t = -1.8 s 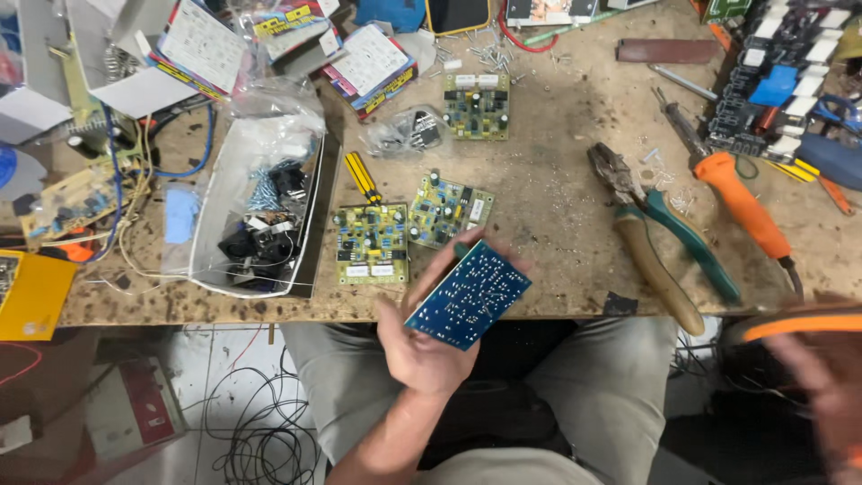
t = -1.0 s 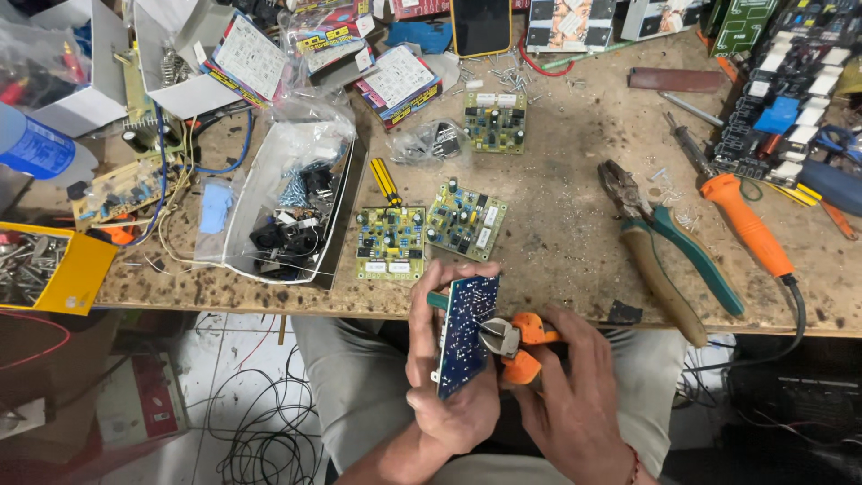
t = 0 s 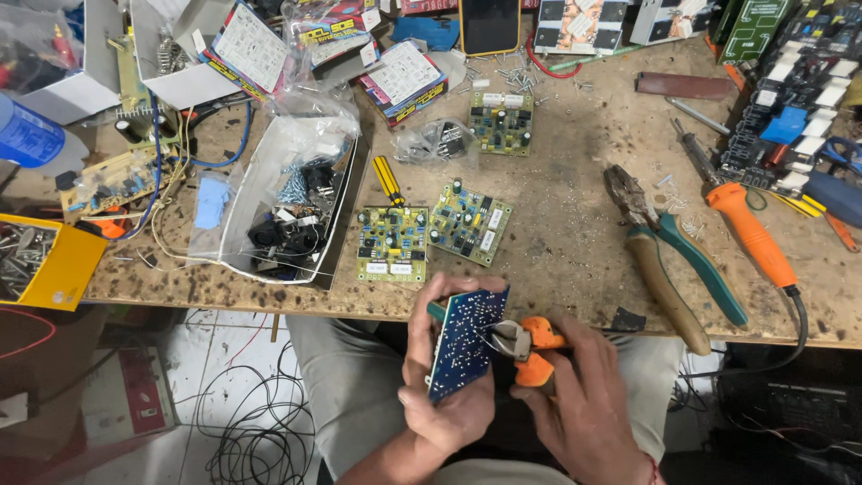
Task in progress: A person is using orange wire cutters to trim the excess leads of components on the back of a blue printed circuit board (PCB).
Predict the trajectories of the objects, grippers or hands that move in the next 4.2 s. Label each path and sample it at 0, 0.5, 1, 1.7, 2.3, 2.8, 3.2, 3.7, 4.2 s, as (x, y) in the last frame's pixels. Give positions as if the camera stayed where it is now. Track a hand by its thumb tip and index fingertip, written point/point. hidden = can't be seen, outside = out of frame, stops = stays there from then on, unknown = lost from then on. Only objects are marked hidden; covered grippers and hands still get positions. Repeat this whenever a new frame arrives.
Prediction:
blue-backed circuit board: (466, 342) (475, 349) (489, 350) (480, 347) (478, 341) (484, 344) (481, 349) (483, 359) (483, 361)
orange wire cutters: (533, 350) (544, 349) (563, 356) (552, 376) (550, 371) (540, 356) (532, 360) (541, 376) (542, 374)
left hand: (401, 388)/(437, 281) (403, 366)/(478, 286) (425, 376)/(500, 287) (418, 376)/(479, 284) (413, 367)/(477, 278) (423, 378)/(472, 283) (413, 366)/(471, 288) (413, 377)/(473, 300) (412, 380)/(470, 300)
right hand: (514, 384)/(539, 352) (544, 356)/(558, 337) (579, 361)/(590, 360) (536, 408)/(543, 387) (535, 394)/(562, 374) (520, 385)/(549, 359) (523, 379)/(554, 369) (556, 389)/(571, 386) (544, 376)/(570, 380)

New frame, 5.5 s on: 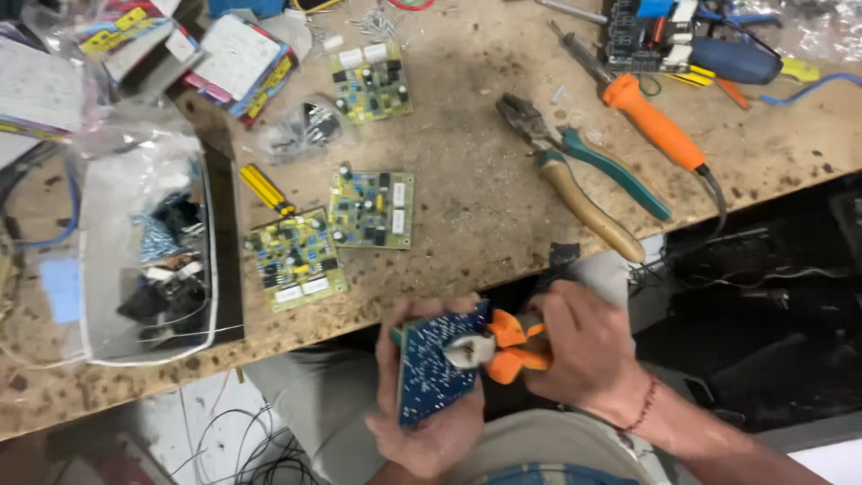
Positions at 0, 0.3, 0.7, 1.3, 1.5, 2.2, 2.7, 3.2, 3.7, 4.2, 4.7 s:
blue-backed circuit board: (440, 364) (422, 367) (424, 363) (431, 355) (437, 355) (437, 346) (439, 326) (451, 326) (454, 334) (454, 327) (460, 322)
orange wire cutters: (502, 346) (503, 345) (510, 336) (514, 340) (515, 339) (526, 326) (524, 331) (518, 327) (524, 328) (522, 325) (520, 321)
left hand: (367, 421)/(401, 308) (352, 426)/(384, 308) (366, 421)/(380, 307) (384, 414)/(390, 300) (395, 413)/(397, 302) (379, 397)/(398, 294) (381, 370)/(407, 269) (393, 361)/(419, 268) (394, 375)/(423, 271) (396, 367)/(422, 271) (405, 351)/(432, 264)
right hand: (524, 342)/(535, 311) (523, 374)/(541, 359) (521, 368)/(532, 331) (536, 374)/(533, 341) (534, 374)/(532, 338) (520, 345)/(553, 356) (521, 342)/(544, 327) (527, 330)/(547, 334) (522, 333)/(547, 330) (537, 323)/(550, 334) (519, 330)/(536, 315)

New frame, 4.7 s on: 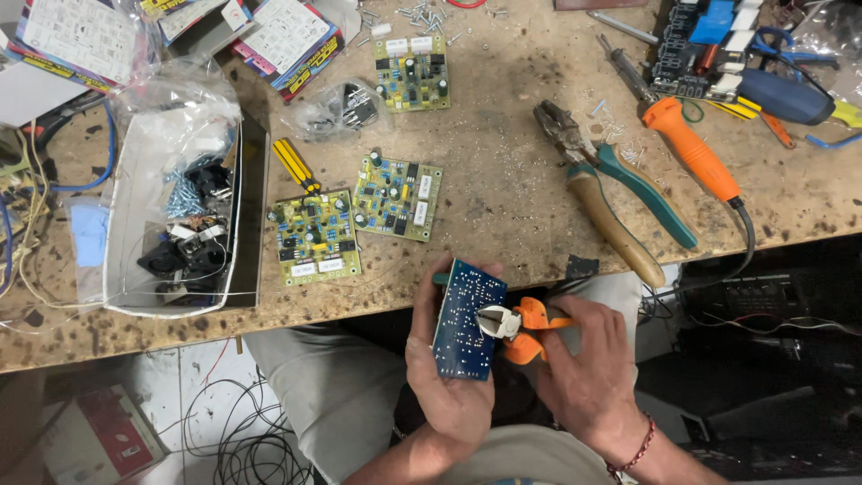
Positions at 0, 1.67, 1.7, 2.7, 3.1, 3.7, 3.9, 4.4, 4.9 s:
blue-backed circuit board: (469, 321) (496, 370) (493, 369) (466, 359) (453, 361) (447, 322) (450, 317) (449, 300) (341, 69)
orange wire cutters: (525, 330) (539, 367) (536, 365) (518, 363) (524, 371) (547, 364) (538, 358) (522, 349) (519, 347)
left hand: (412, 342)/(448, 260) (469, 407)/(468, 303) (471, 409)/(466, 304) (439, 420)/(416, 319) (433, 401)/(413, 311) (351, 326)/(434, 255) (382, 319)/(438, 254) (476, 291)/(452, 241) (324, 1)/(378, 23)
right hand: (524, 339)/(543, 327) (524, 359)/(563, 339) (521, 362)/(561, 336) (540, 366)/(550, 372) (516, 402)/(513, 392) (544, 388)/(547, 366) (539, 383)/(545, 367) (538, 380)/(532, 361) (532, 374)/(530, 359)

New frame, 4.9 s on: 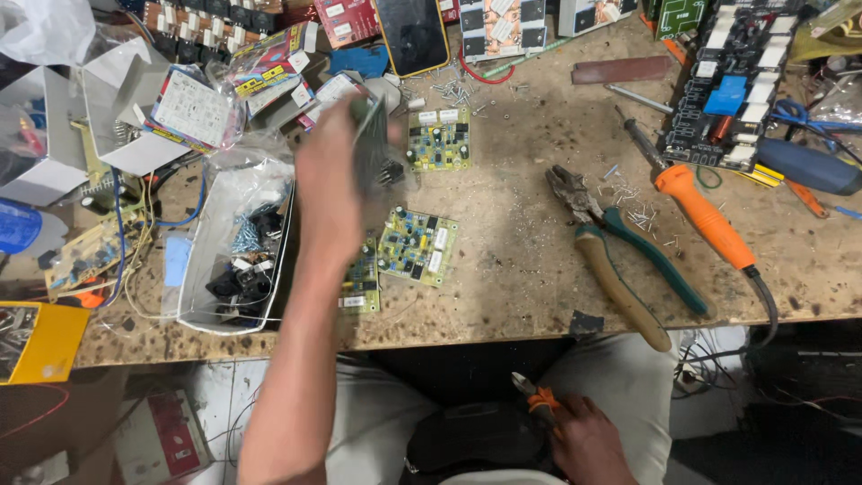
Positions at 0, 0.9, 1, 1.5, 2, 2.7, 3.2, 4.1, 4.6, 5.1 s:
blue-backed circuit board: (370, 145) (428, 117) stops
orange wire cutters: (540, 400) (557, 414) (559, 406) (510, 252) (489, 248) (498, 257) stops
small plastic bag of components: (391, 172) (391, 172) (391, 172) (390, 166) (393, 198) (404, 185) (401, 191) (398, 186) (399, 190) (393, 191)
left hand: (351, 105)/(396, 116) (319, 190)/(335, 132) (244, 265)/(248, 225) (363, 193)/(356, 127) (339, 190)/(340, 186) (324, 206)/(336, 177) (367, 192)/(347, 167) (330, 227)/(344, 216) (333, 233)/(345, 223) (324, 235)/(341, 223)
right hand: (550, 431)/(549, 414) (550, 436)/(551, 424) (541, 421)/(548, 416) (486, 289)/(522, 275) (467, 287)/(461, 248) (415, 164)/(381, 164) (405, 198)/(385, 209) (410, 181)/(378, 167) (390, 190)/(385, 188) (385, 197)/(373, 193)

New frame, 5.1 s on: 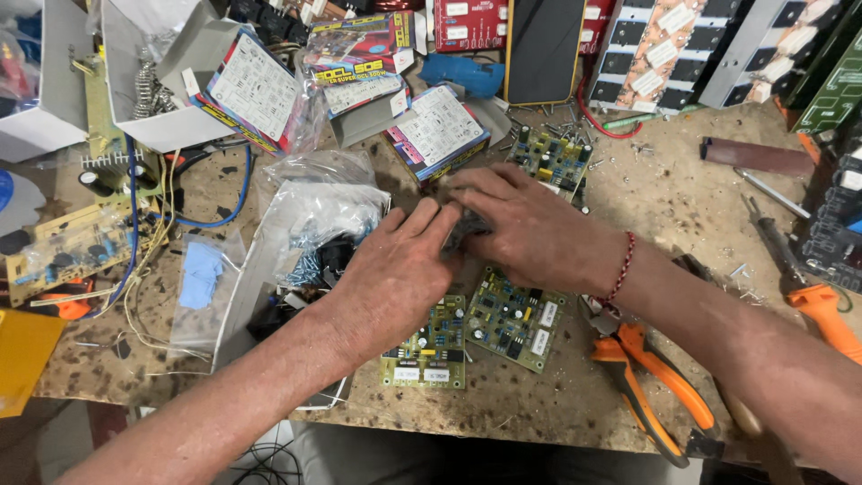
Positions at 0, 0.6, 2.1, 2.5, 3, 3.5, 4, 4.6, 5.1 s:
small plastic bag of components: (466, 226) (467, 223) (484, 233) (477, 232) (475, 234) (465, 230) (464, 228) (470, 199) (466, 137)
left hand: (413, 285)/(438, 275) (421, 283)/(439, 274) (430, 285)/(470, 238) (427, 299)/(450, 272) (424, 301)/(445, 291) (425, 300)/(440, 288) (423, 291)/(451, 265) (426, 215)/(433, 216) (432, 169)/(425, 156)
right hand: (495, 252)/(484, 246) (482, 249)/(467, 248) (515, 225)/(494, 218) (517, 238)/(515, 240) (513, 242)/(510, 244) (490, 241)/(488, 244) (483, 230)/(477, 222) (566, 251)/(549, 231) (587, 259)/(574, 265)

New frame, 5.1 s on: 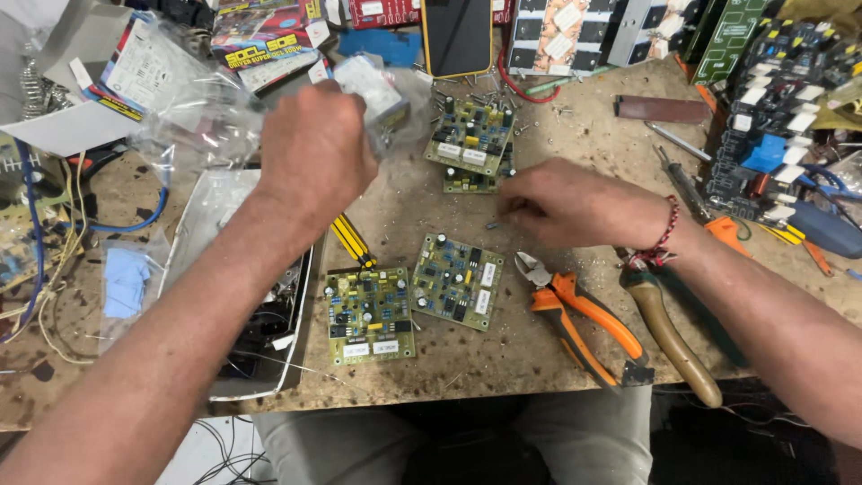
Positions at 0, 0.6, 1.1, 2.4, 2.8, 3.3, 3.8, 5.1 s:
small plastic bag of components: (391, 108) (382, 162) stops
blue-backed circuit board: (457, 280) (457, 280) (453, 278) (556, 392) (567, 400) (578, 426) (564, 414) (530, 393)
left hand: (359, 144)/(351, 131) (379, 283)/(419, 218) (369, 440)/(379, 420) (518, 402)/(510, 357) (539, 401)/(523, 348) (552, 433)/(562, 424) (518, 441)/(542, 407) (508, 434)/(529, 407)
right hand: (518, 215)/(508, 223) (521, 232)/(524, 235) (460, 329)/(453, 241) (546, 448)/(610, 371) (578, 428)/(597, 404) (605, 480)/(619, 439) (587, 459)/(599, 447) (564, 423)/(557, 414)

